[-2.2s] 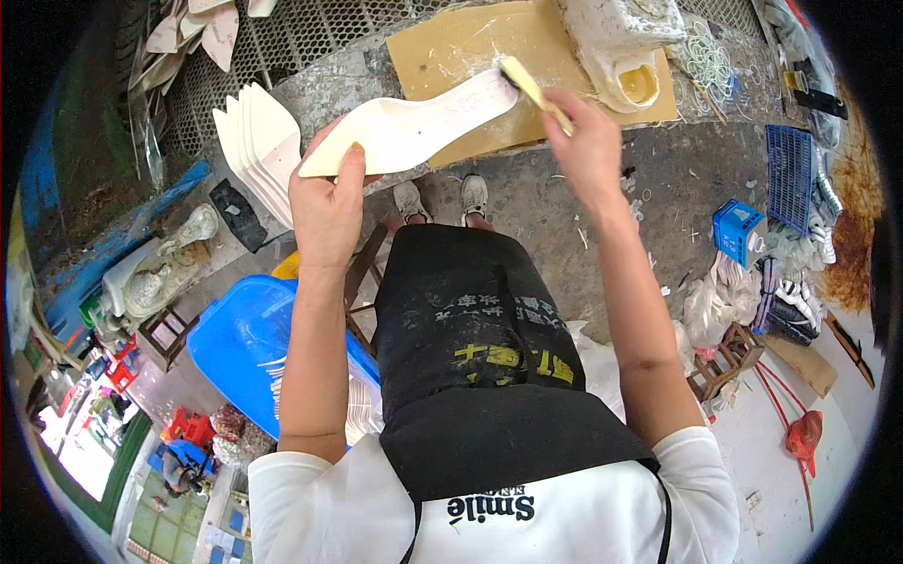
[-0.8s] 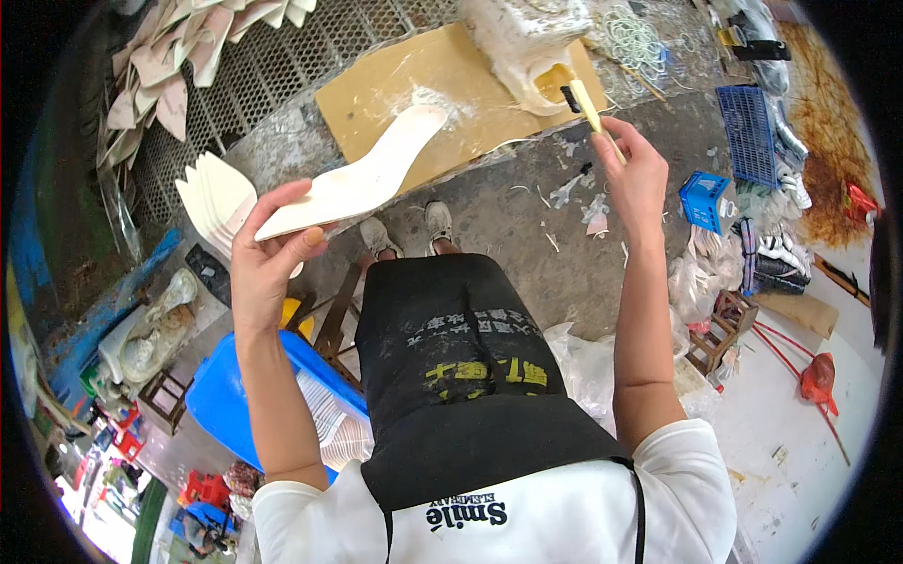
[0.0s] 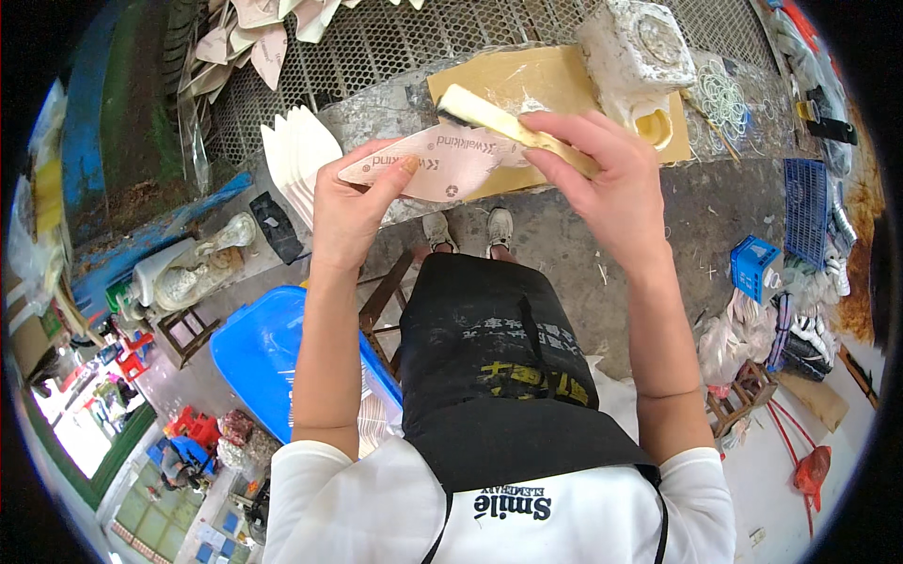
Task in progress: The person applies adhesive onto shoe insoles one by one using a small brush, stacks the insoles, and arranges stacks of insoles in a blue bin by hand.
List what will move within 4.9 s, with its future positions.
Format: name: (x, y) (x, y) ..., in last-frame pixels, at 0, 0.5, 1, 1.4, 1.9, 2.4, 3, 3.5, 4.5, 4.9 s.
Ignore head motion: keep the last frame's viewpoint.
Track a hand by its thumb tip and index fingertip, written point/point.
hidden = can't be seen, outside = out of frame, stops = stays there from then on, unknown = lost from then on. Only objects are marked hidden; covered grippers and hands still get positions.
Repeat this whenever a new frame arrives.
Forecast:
small yellow glue brush: (511, 127) (540, 138) (564, 152) (530, 179) (535, 182) (501, 150) (564, 162) (545, 178) (627, 190) (559, 136)
pointed cream and pink insole: (444, 159) (433, 162) (436, 155) (446, 172) (444, 174) (434, 189) (432, 42) hidden hidden hidden
pointed cream and pink insole: (319, 155) (319, 155) (319, 155) (319, 155) (319, 155) (319, 155) (319, 155) (341, 174) (330, 196) (434, 153)
left hand: (407, 163)/(408, 145) (385, 172)/(384, 152) (375, 174)/(374, 159) (399, 219)/(395, 203) (394, 231)/(392, 212) (382, 225)/(381, 206) (387, 80)/(398, 49) (337, 133)/(301, 120) (319, 161)/(309, 151) (368, 160)/(373, 141)
right hand: (549, 151)/(544, 119) (556, 161)/(557, 141) (572, 183)/(578, 161) (539, 202)/(542, 180) (543, 203)/(548, 181) (532, 165)/(524, 144) (574, 190)/(579, 172) (555, 206)/(559, 190) (646, 207)/(643, 194) (570, 174)/(570, 149)

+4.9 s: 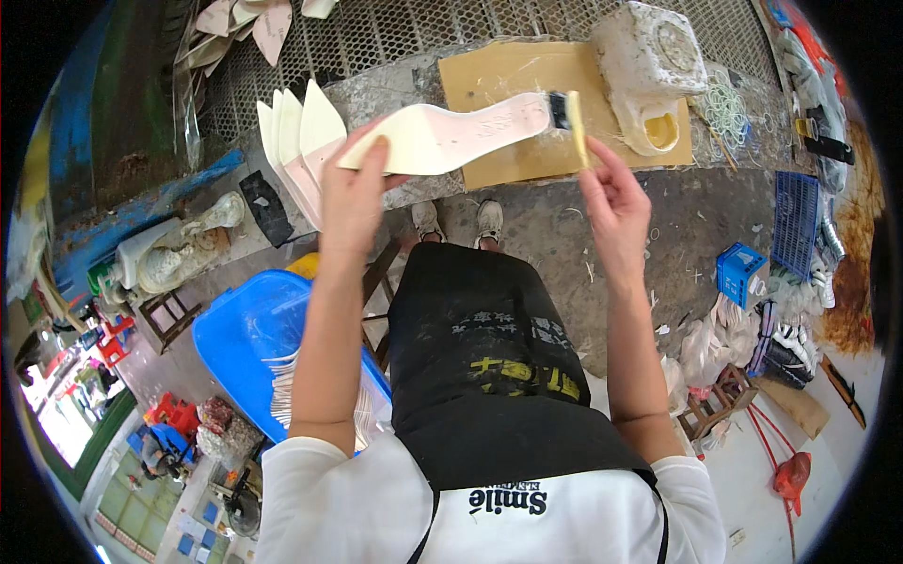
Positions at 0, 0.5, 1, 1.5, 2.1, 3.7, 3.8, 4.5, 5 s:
small yellow glue brush: (577, 133) (502, 130) (520, 194) (559, 174) (519, 139) (562, 118) (528, 121) (537, 136) (510, 225)
pointed cream and pink insole: (446, 138) (457, 152) (461, 147) (462, 151) (458, 153) (465, 139) (459, 147) (453, 150) (465, 151)
left hand: (382, 138)/(387, 120) (417, 156)/(422, 140) (414, 146)/(418, 129) (396, 150)/(407, 133) (397, 153)/(407, 136) (418, 144)/(416, 116) (421, 149)/(419, 121) (395, 157)/(395, 129) (412, 184)/(404, 165)
right hand: (584, 171)/(586, 146) (504, 160)/(503, 129) (528, 226)/(529, 192) (567, 199)/(571, 171) (537, 163)/(531, 132) (582, 158)/(582, 131) (560, 145)/(559, 114) (558, 163)/(559, 138) (529, 239)/(532, 211)

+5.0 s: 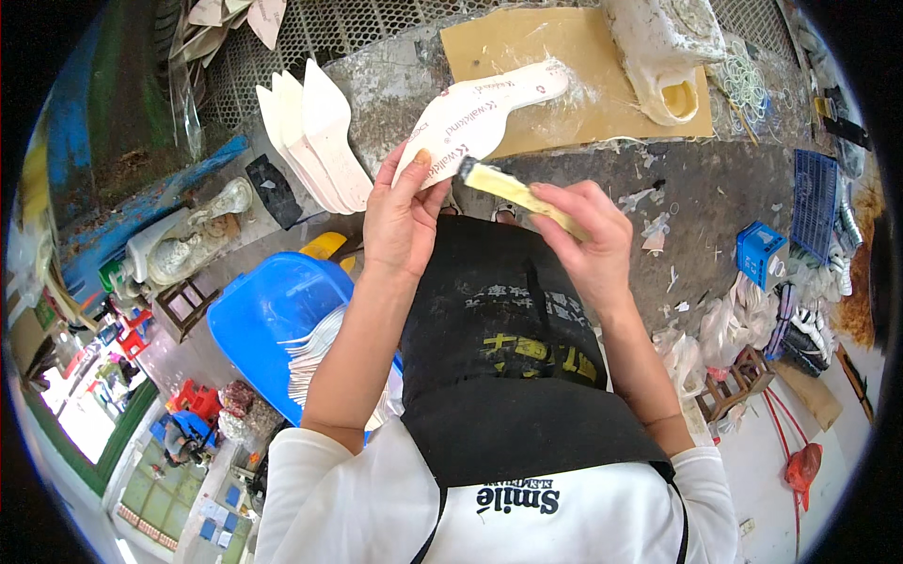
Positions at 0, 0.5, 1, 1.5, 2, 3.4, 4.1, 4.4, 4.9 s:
small yellow glue brush: (522, 197) (574, 131) (542, 91) (588, 99) (545, 128) (560, 138) (656, 137) (494, 107) (550, 106)
pointed cream and pink insole: (470, 120) (472, 131) (456, 133) (463, 127) (455, 122) hidden hidden hidden hidden
pointed cream and pink insole: (333, 137) (333, 137) (333, 137) (333, 137) (333, 137) (347, 140) (457, 117) (469, 124) (472, 131)
left hand: (416, 158)/(407, 139) (416, 184)/(409, 163) (399, 173)/(393, 152) (407, 175)/(404, 154) (397, 175)/(402, 156) (343, 105)/(322, 98) (382, 119)/(388, 114) (441, 136)/(447, 126) (442, 149)/(444, 133)
right hand: (543, 212)/(545, 181) (577, 161)/(585, 139) (570, 114)/(568, 90) (585, 134)/(590, 113) (573, 149)/(576, 123) (598, 169)/(592, 155) (666, 172)/(662, 153) (514, 142)/(511, 108) (557, 136)/(561, 106)

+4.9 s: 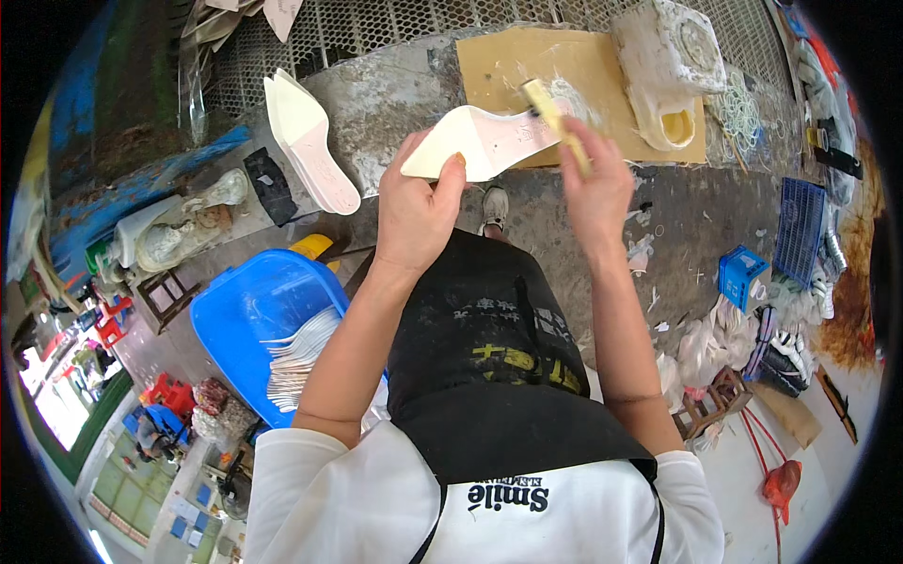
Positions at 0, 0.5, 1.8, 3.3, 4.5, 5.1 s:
small yellow glue brush: (556, 124) (576, 182) (580, 172) (574, 125) (559, 164) (524, 129)
pointed cream and pink insole: (487, 142) (482, 134) (483, 135) (460, 130) (471, 144) (449, 144)
left hand: (452, 157)/(454, 141) (448, 142)/(456, 129) (447, 143)/(430, 90) (409, 130)/(413, 106) (417, 187)/(419, 170) (395, 174)/(394, 151)
right hand: (560, 153)/(566, 125) (570, 207)/(576, 181) (588, 199)/(600, 174) (588, 149)/(586, 126) (566, 191)/(573, 167) (558, 146)/(550, 120)

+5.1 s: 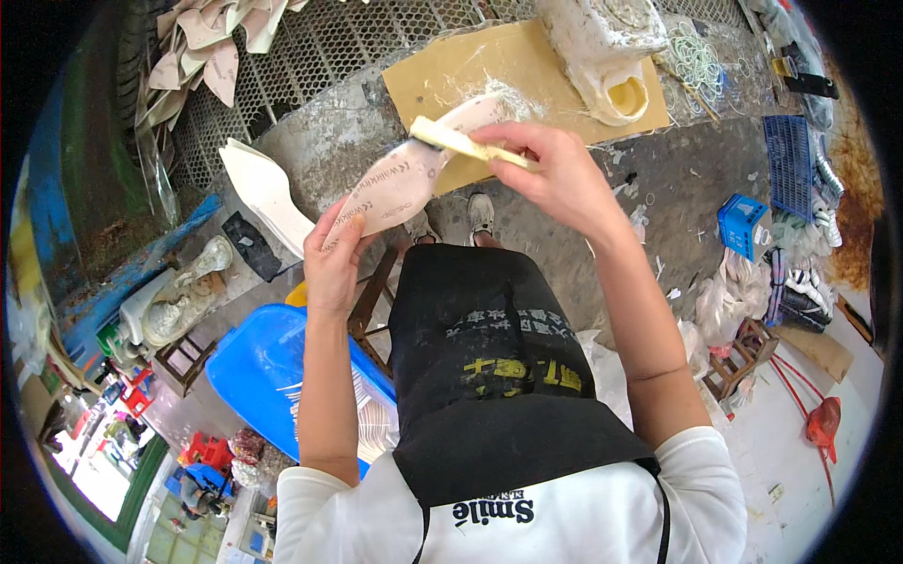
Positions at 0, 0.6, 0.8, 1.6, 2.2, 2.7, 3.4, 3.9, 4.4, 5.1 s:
small yellow glue brush: (468, 147) (553, 145) (526, 156) (647, 125) (552, 139) (450, 145) (529, 186) (477, 138) (587, 119) (576, 150)
pointed cream and pink insole: (405, 175) outside hidden hidden hidden hidden hidden hidden hidden hidden
pointed cream and pink insole: (271, 197) (271, 197) (271, 197) (283, 191) (415, 162) (422, 171) (421, 165) (409, 173) (424, 169) (406, 155)
left hand: (355, 219)/(351, 195) (350, 6)/outside (406, 7)/outside (251, 168)/(245, 166) (366, 178)/(365, 162) (395, 191)/(392, 171) (383, 176)/(389, 162) (362, 184)/(366, 168) (385, 202)/(366, 153) (339, 164)/(343, 148)
right hand: (507, 157)/(494, 130) (567, 174)/(567, 148) (541, 183)/(541, 157) (660, 154)/(666, 134) (569, 182)/(564, 155) (466, 177)/(461, 147) (530, 217)/(532, 190) (505, 168)/(499, 140) (591, 150)/(595, 126) (600, 185)/(594, 161)

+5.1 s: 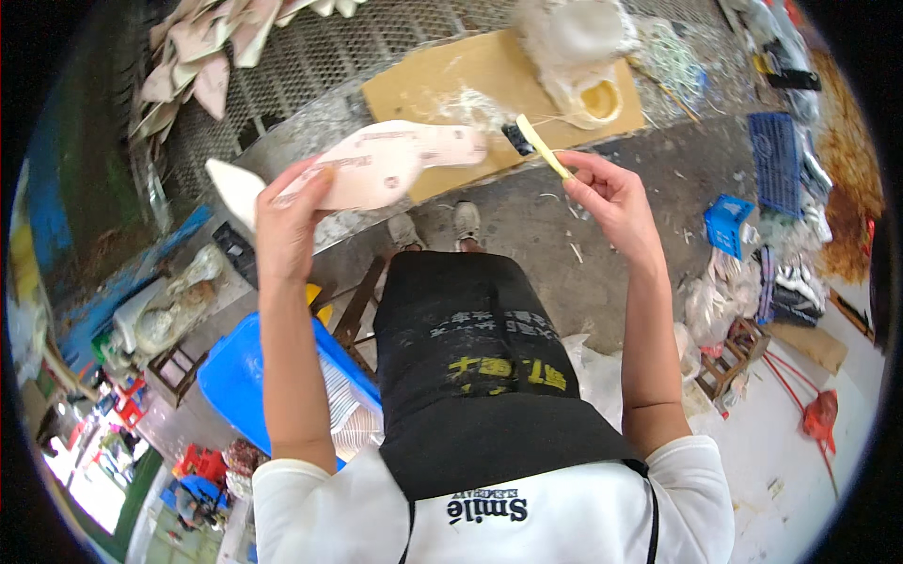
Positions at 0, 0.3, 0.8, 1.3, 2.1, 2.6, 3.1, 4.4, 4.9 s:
small yellow glue brush: (545, 151) (457, 131) (513, 130) (484, 188) (489, 173) (486, 122) (455, 196) (500, 159) (618, 125)
pointed cream and pink insole: (381, 161) (384, 171) (379, 174) (387, 157) (397, 178) (385, 187) (397, 182) hidden hidden
pointed cream and pink insole: (244, 197) (244, 197) (244, 197) (244, 197) (244, 197) (244, 197) (244, 197) (258, 201) (259, 209)
left hand: (320, 170)/(324, 156) (351, 176)/(349, 154) (334, 189)/(332, 167) (337, 193)/(338, 177) (348, 232)/(350, 219) (336, 225)/(333, 205) (350, 232)/(356, 219) (259, 163)/(231, 178) (226, 186)/(225, 186)
right hand: (569, 183)/(563, 160) (505, 155)/(488, 124) (523, 153)/(519, 128) (499, 214)/(497, 181) (498, 198)/(499, 171) (501, 149)/(495, 129) (472, 223)/(467, 191) (513, 190)/(511, 169) (633, 156)/(638, 136)

